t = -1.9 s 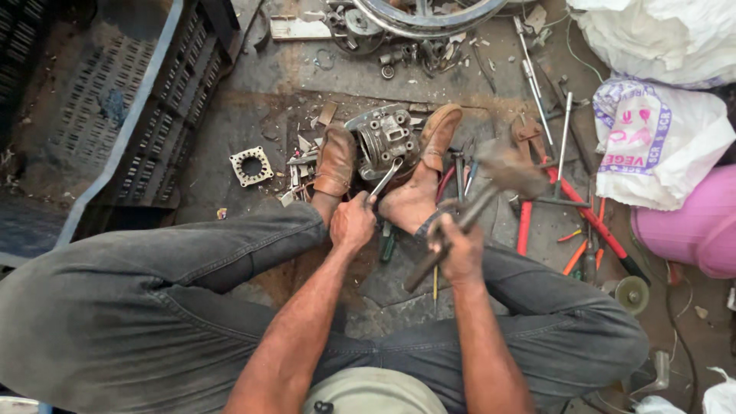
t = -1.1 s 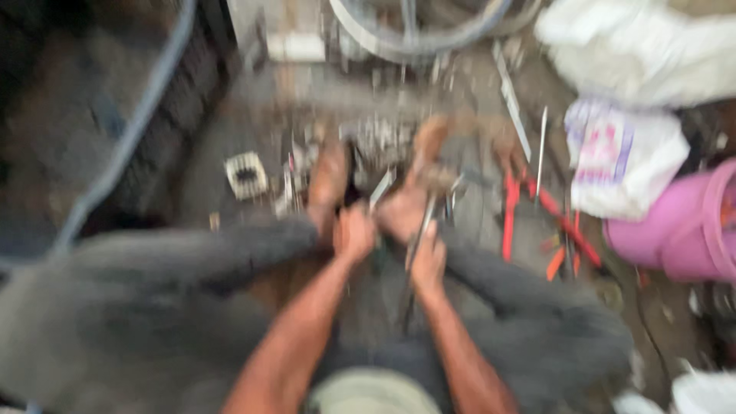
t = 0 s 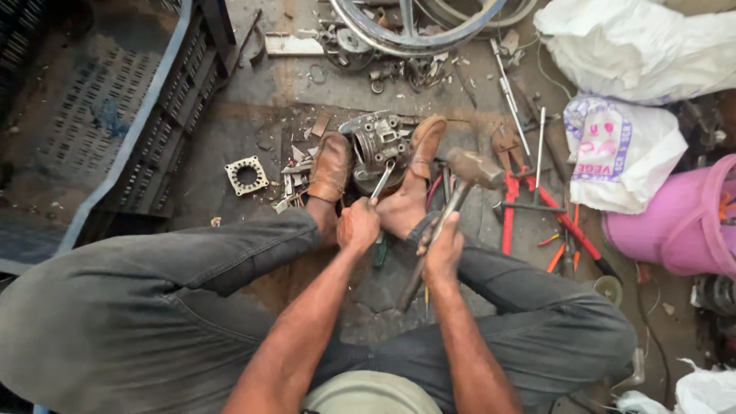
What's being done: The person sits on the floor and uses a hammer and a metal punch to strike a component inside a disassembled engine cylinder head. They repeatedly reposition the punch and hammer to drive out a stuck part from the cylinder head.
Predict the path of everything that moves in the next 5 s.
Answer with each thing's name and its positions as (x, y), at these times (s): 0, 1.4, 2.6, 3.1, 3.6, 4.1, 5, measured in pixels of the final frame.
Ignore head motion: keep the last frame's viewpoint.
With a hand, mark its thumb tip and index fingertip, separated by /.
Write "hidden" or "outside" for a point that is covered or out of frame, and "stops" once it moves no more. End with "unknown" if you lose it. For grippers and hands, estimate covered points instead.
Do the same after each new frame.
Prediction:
metal-handled hammer: (449, 214) (445, 214) (445, 215) (442, 216) (445, 213) (447, 215) (460, 224)
silver ring spanner: (377, 191) (361, 193) (332, 77) (361, 143) (353, 148) (380, 199) (377, 197)
finned engine cylinder head: (378, 144) (378, 144) (368, 98) (391, 143) (385, 150) stops
left hand: (372, 200)/(370, 205) (367, 199)/(355, 202) (356, 93)/(336, 99) (380, 161)/(372, 155) (371, 163)/(345, 154) (377, 208)/(370, 213) (376, 203)/(369, 211)
right hand: (455, 216)/(430, 228) (450, 190)/(450, 204) (449, 198)/(448, 210) (449, 196)/(445, 207) (449, 195)/(445, 202) (452, 192)/(446, 198) (446, 215)/(448, 223)

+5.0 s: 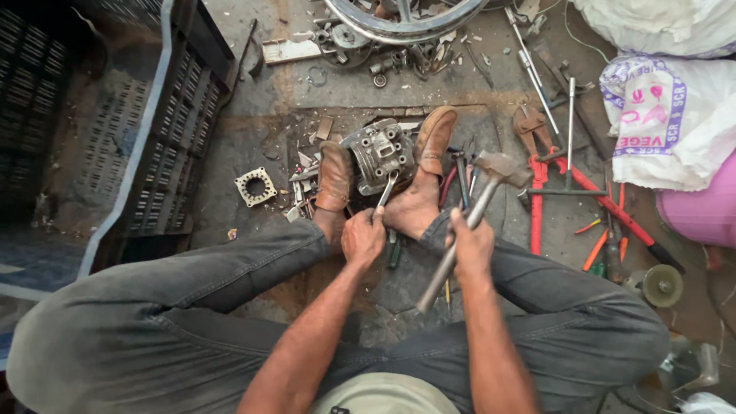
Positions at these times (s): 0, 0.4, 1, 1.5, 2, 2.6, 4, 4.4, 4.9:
metal-handled hammer: (471, 221) (421, 241) (437, 237) (432, 236) (427, 244) (416, 242) (414, 242) (418, 247) (419, 238)
right hand: (456, 213)/(459, 220) (422, 233)/(414, 247) (441, 236)/(427, 252) (441, 224)/(424, 238) (436, 229)/(420, 241) (418, 228)/(408, 242) (416, 226)/(408, 238) (424, 232)/(413, 243) (423, 236)/(416, 251)

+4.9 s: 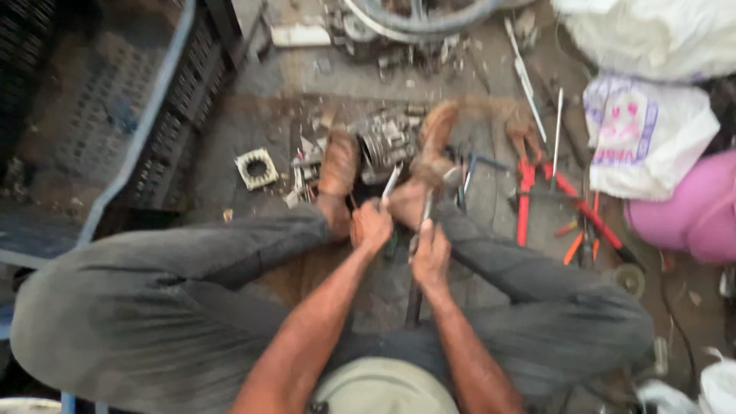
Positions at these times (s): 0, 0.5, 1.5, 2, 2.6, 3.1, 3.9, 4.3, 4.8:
metal-handled hammer: (424, 228) (443, 224) (487, 190) stops
silver ring spanner: (385, 193) (383, 198) (367, 208) (351, 198) (351, 198) (353, 197) (403, 210) (508, 191) (484, 210)
left hand: (384, 202)/(378, 202) (382, 200)/(380, 206) (377, 214)/(363, 222) (363, 207)/(353, 216) (362, 206)/(354, 217) (365, 208)/(354, 216) (404, 210)/(405, 206) (344, 166)/(336, 145) (322, 221)/(330, 172)
right hand: (427, 227)/(417, 242) (437, 226)/(429, 237) (485, 181)/(493, 182) (402, 174)/(404, 157) (398, 174)/(406, 160) (463, 166)/(480, 159) (409, 231)/(401, 224) (507, 209)/(514, 207) (493, 228)/(496, 224)

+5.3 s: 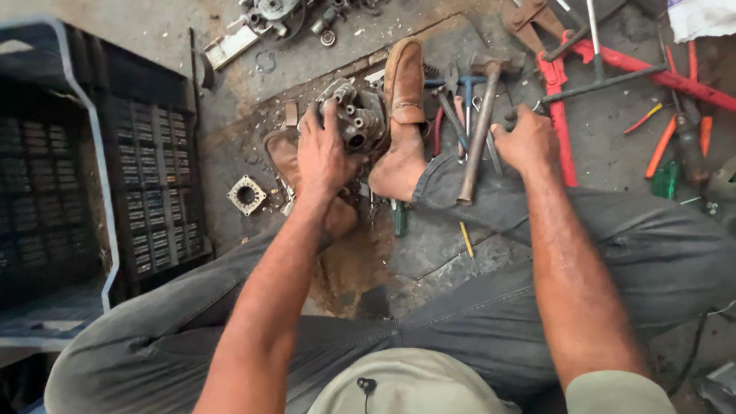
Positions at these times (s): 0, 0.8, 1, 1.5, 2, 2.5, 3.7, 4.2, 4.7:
metal-handled hammer: (482, 125) (482, 125) (482, 125) (482, 125) (482, 125) (482, 125) (480, 122) (455, 159) (390, 198)
finned engine cylinder head: (350, 118) (342, 127) (333, 144) (317, 144) (314, 129) (318, 128) (352, 135) stops
left hand: (363, 160)/(332, 96) (347, 147)/(312, 98) (339, 157)/(311, 116) (295, 137)/(289, 119) (273, 116)/(294, 113) (280, 118)/(297, 116) (365, 168)/(329, 110) stops
right hand: (493, 126)/(512, 116) (493, 124)/(513, 113) (492, 124)/(509, 113) (492, 121)/(505, 115) (491, 123)/(502, 120) (491, 124)/(502, 122) (475, 122)/(475, 124) (446, 195)/(462, 187) (395, 224)/(409, 177)

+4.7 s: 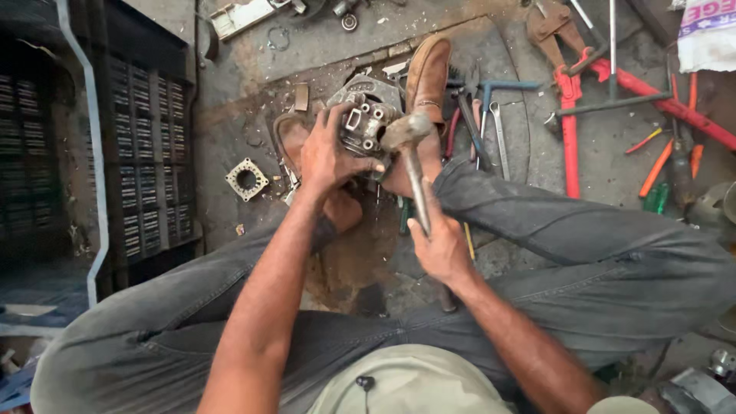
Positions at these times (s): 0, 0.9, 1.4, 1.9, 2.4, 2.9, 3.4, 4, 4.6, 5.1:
metal-handled hammer: (421, 201) (565, 141) (563, 149) (558, 149) (559, 147) (558, 156) (558, 131) (556, 142) (569, 145) (562, 147)
long metal punch: hidden hidden hidden hidden hidden hidden hidden hidden (176, 191) (392, 101)
left hand: (381, 170)/(350, 106) (378, 170)/(349, 102) (464, 167)/(481, 147) (465, 158)/(488, 128) (377, 219)/(364, 215) (381, 216)/(367, 197) (232, 183)/(218, 156) (268, 225)/(267, 208) (188, 198)/(189, 177) (403, 127)/(406, 117)
right hand: (411, 224)/(430, 178) (546, 134)/(545, 134) (546, 143)/(539, 137) (543, 146)/(544, 145) (545, 142)/(550, 140) (546, 152)/(541, 149) (538, 131)/(539, 139) (541, 137)/(540, 139) (550, 138)/(547, 141) (546, 139)/(548, 141)

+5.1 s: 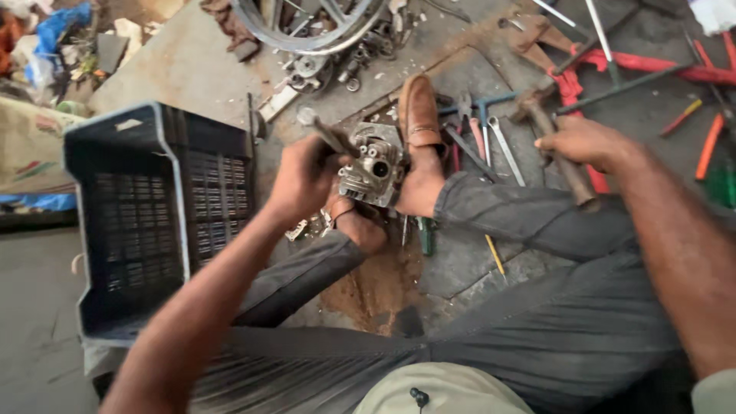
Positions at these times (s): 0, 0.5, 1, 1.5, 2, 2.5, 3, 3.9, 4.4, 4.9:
metal-handled hammer: (558, 147) (555, 145) (532, 174) (498, 232) (460, 218) (540, 180) (547, 193) stops
long metal punch: (332, 137) (366, 143) (380, 158) (379, 159) (369, 164) (337, 170) (327, 157) (330, 171) (357, 122) (382, 106)
left hand: (347, 153)/(348, 146) (364, 155)/(374, 139) (373, 176)/(380, 153) (376, 176)/(384, 145) (372, 174)/(375, 154) (365, 179)/(360, 148) (344, 171)/(349, 140) (339, 168)/(351, 141) (377, 129)/(363, 127) (412, 113)/(390, 132)
right hand: (539, 144)/(548, 145) (540, 141)/(543, 146) (515, 179)/(523, 144) (480, 273)/(511, 204) (462, 276)/(466, 190) (517, 193)/(520, 179) (525, 197)/(528, 186) (528, 198)/(531, 190) (527, 198)/(528, 192) (530, 196)/(533, 197)

